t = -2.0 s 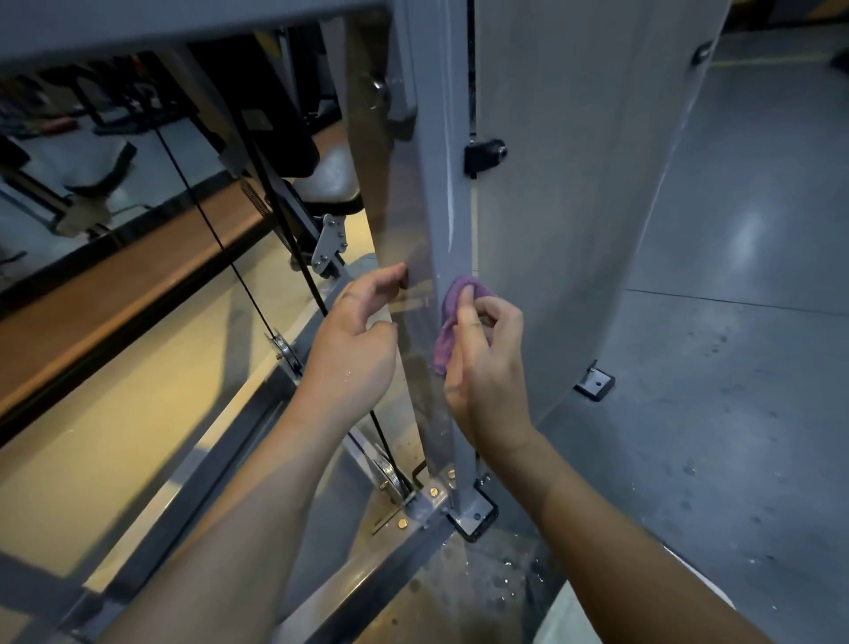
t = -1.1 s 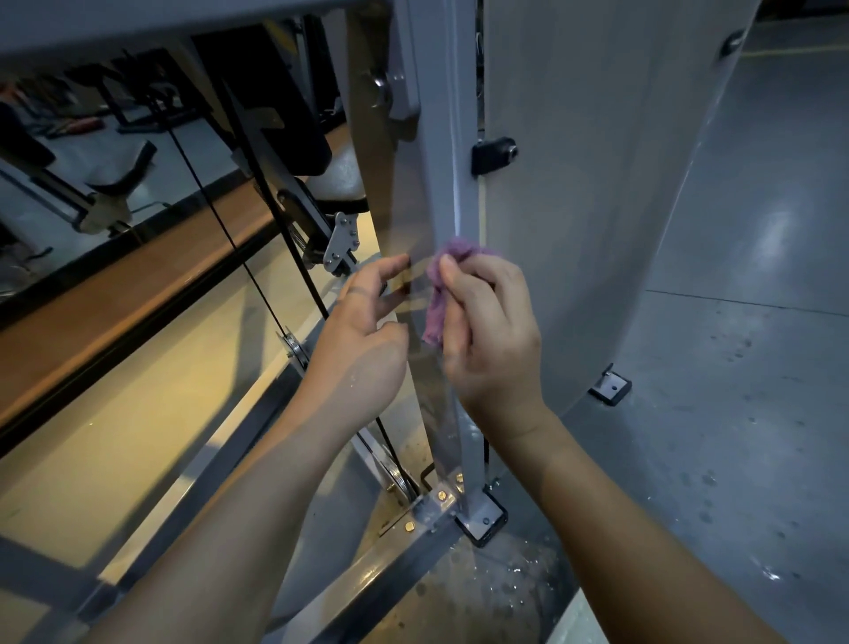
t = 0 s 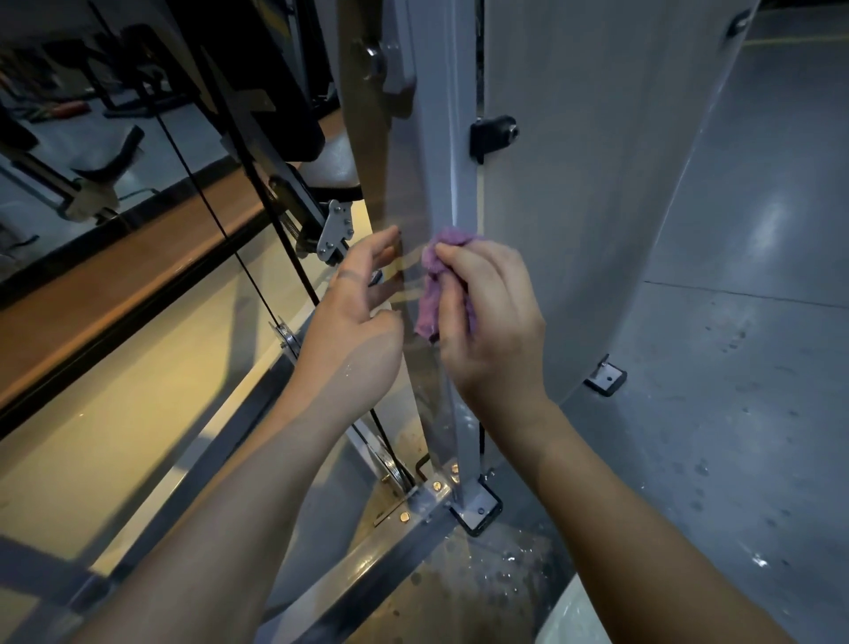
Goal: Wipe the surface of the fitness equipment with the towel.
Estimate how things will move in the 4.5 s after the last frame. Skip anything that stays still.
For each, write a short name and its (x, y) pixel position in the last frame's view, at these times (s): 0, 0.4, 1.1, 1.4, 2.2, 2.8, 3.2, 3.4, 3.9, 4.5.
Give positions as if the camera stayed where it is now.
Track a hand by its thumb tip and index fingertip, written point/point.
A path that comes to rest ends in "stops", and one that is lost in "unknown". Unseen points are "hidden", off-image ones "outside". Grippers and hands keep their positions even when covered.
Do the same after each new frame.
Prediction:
purple towel: (439, 279) (451, 300) (457, 251) (457, 272) (439, 273) (454, 253) (472, 192) (462, 203) (442, 117) (441, 102)
left hand: (393, 321)/(403, 227) (425, 276)/(402, 224) (407, 244)/(391, 217) (395, 261)/(398, 269) (365, 305)/(389, 239) (348, 232)/(386, 188) outside/(383, 36) outside outside outside
right hand: (462, 272)/(453, 249) (472, 296)/(464, 277) (484, 243)/(477, 220) (479, 268)/(466, 250) (430, 303)/(427, 294) (471, 247)/(464, 216) (472, 198)/(460, 184) (460, 201)/(443, 187) (464, 108)/(437, 111) (471, 102)/(436, 92)

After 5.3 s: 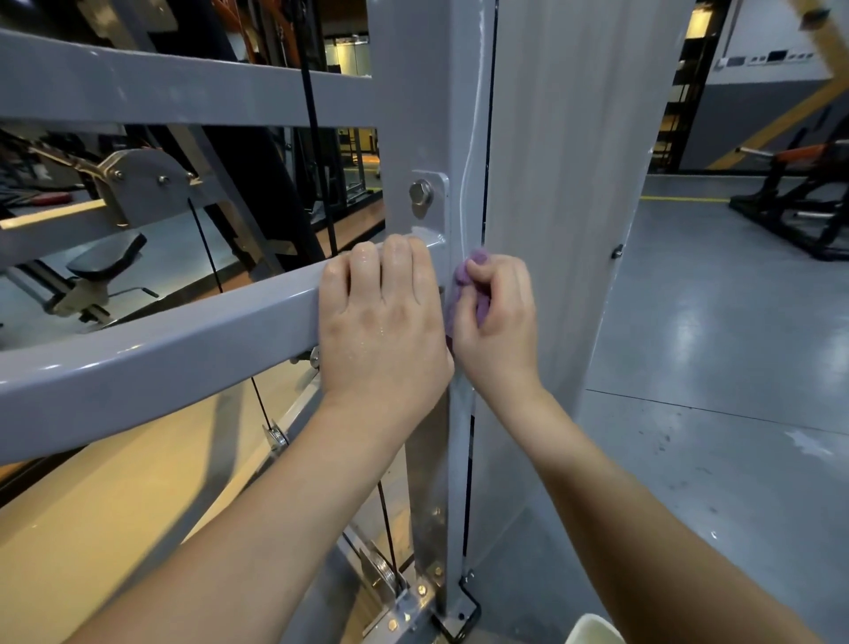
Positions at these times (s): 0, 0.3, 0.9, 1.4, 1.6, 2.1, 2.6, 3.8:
purple towel: (472, 283) (471, 312) (463, 226) (463, 231) (459, 305) (463, 279) (467, 218) (459, 219)
left hand: (413, 296)/(393, 256) (425, 289)/(393, 255) (416, 305)/(389, 259) (418, 311)/(388, 261) (425, 294)/(389, 257) (415, 305)/(388, 263) (421, 256)/(383, 238) (418, 259)/(365, 256)
right hand: (478, 288)/(469, 278) (475, 323)/(466, 302) (482, 259)/(469, 219) (476, 269)/(472, 219) (474, 327)/(472, 284) (486, 294)/(474, 257) (488, 248)/(478, 195) (486, 237)/(478, 210)

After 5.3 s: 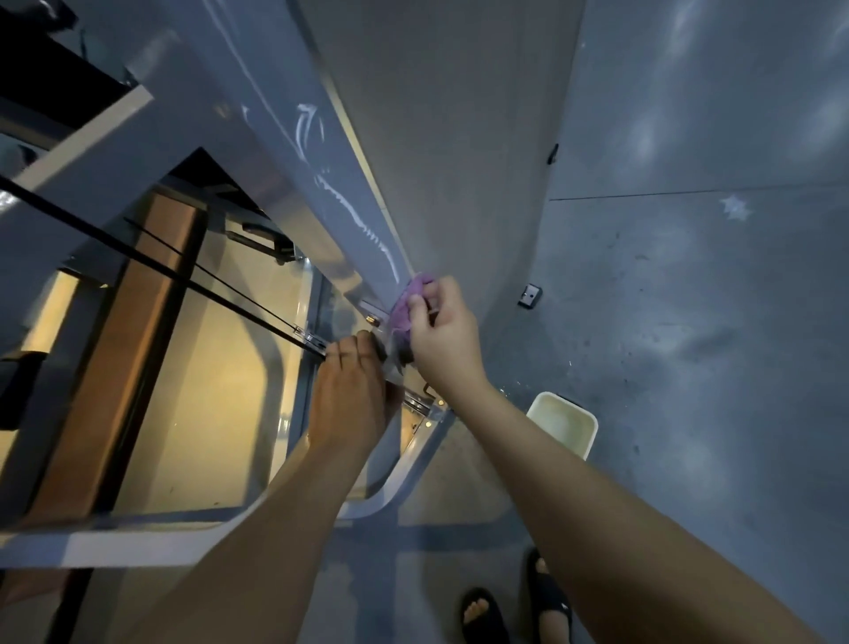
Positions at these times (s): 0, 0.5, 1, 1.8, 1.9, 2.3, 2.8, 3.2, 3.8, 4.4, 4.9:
purple towel: (410, 301) (413, 310) (390, 286) (400, 285) (397, 281) (365, 257) (384, 273) (366, 249) (360, 253) (326, 236) (292, 211)
left hand: (394, 381)/(367, 340) (389, 387)/(364, 343) (397, 379)/(369, 339) (395, 382)/(360, 337) (393, 383)/(363, 338) (388, 390)/(358, 347) (391, 386)/(363, 342) (383, 384)/(364, 350) (388, 382)/(363, 348) (385, 380)/(362, 355) (385, 380)/(363, 362)
right hand: (417, 295)/(420, 304) (418, 300)/(430, 291) (401, 271)/(404, 284) (403, 262)/(410, 277) (404, 256)/(407, 268) (377, 230)/(387, 248) (385, 247)/(392, 260) (369, 221)/(373, 235) (359, 227)/(366, 240) (332, 203)/(313, 215) (304, 210)/(278, 213)

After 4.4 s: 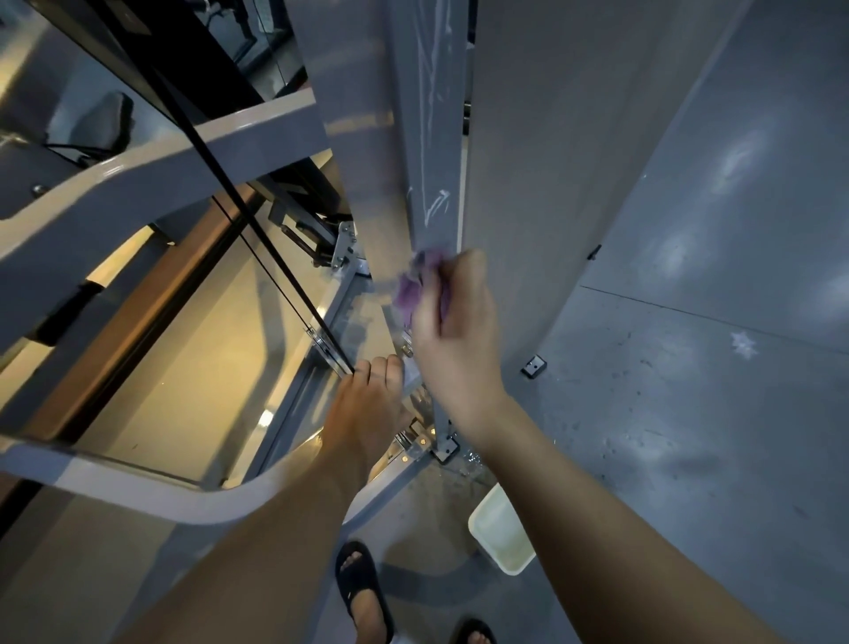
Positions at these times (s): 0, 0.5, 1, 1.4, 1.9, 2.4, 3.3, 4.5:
purple towel: (421, 283) (407, 260) (411, 274) (414, 278) (444, 358) (441, 344) (425, 217) (451, 225)
left hand: (400, 406)/(386, 377) (400, 406)/(385, 384) (399, 402)/(387, 364) (395, 407)/(384, 367) (397, 413)/(388, 362) (403, 406)/(394, 354) (286, 244)/(328, 122) (328, 219)/outside
right hand: (431, 259)/(421, 267) (413, 260)/(401, 261) (414, 281)/(422, 276) (412, 280)/(419, 278) (449, 348)/(450, 357) (445, 329)/(446, 335) (445, 211)/(448, 224) (464, 190)/(460, 200)

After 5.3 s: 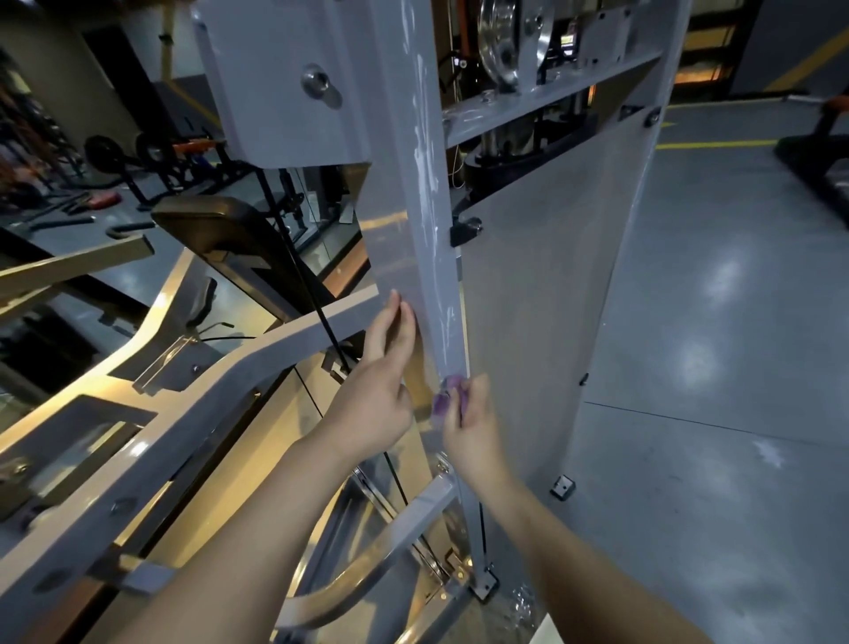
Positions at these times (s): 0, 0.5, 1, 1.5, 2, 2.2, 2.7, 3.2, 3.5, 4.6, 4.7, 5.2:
purple towel: (450, 397) (436, 384) (434, 346) (437, 325) (445, 353) (448, 310) (448, 316) (450, 325) (443, 295) (448, 328) (444, 306) (486, 479)
left hand: (400, 387)/(400, 295) (400, 384)/(401, 290) (393, 374)/(404, 289) (388, 348)/(397, 265) (384, 347)/(398, 265) (385, 350)/(401, 266) (388, 354)/(402, 269) (392, 351)/(403, 267) (392, 352)/(400, 268) (381, 351)/(399, 269) (381, 349)/(397, 267) (430, 460)/(446, 445)
right hand: (452, 387)/(447, 392) (440, 380)/(429, 382) (432, 350)/(423, 346) (441, 335)/(433, 331) (446, 348)/(437, 355) (449, 301)/(443, 302) (450, 309)/(443, 316) (446, 319)/(439, 320) (444, 288)/(432, 286) (449, 314)/(445, 324) (444, 295)/(441, 306) (492, 477)/(491, 462)

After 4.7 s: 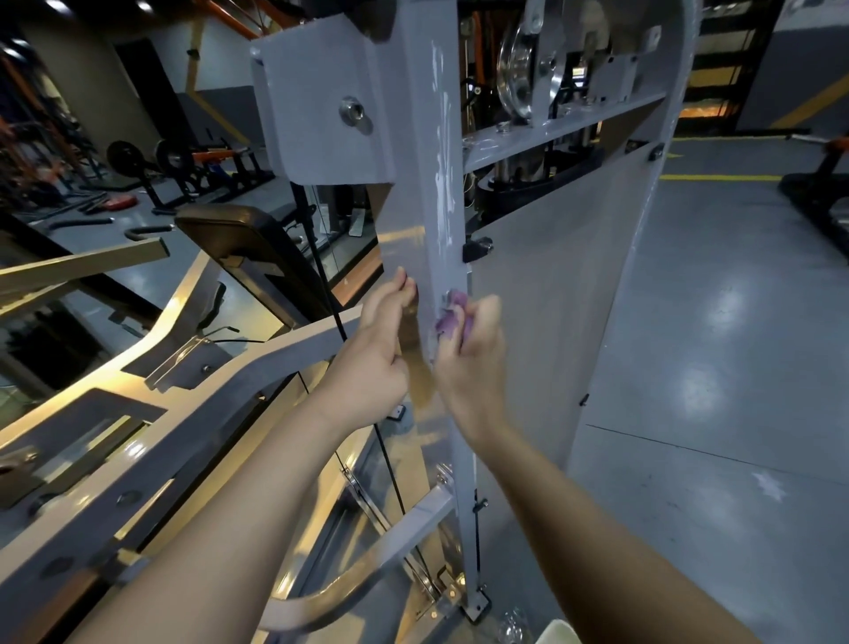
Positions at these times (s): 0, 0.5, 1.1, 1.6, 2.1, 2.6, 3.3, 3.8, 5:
purple towel: (454, 317) (486, 487) (493, 489) (486, 479) (493, 483) (487, 475) (468, 432) (455, 330) (451, 230)
left hand: (392, 355)/(411, 279) (433, 464)/(449, 450) (499, 484)/(490, 467) (454, 468)/(466, 459) (467, 467)/(475, 455) (449, 456)/(437, 438) (458, 426)/(457, 415) (403, 349)/(410, 328) (297, 20)/(247, 33)
right hand: (453, 307)/(451, 317) (491, 486)/(491, 471) (523, 488)/(496, 464) (513, 473)/(517, 487) (523, 473)/(510, 474) (503, 466)/(502, 469) (478, 424)/(473, 426) (453, 331)/(464, 328) (457, 222)/(443, 228)

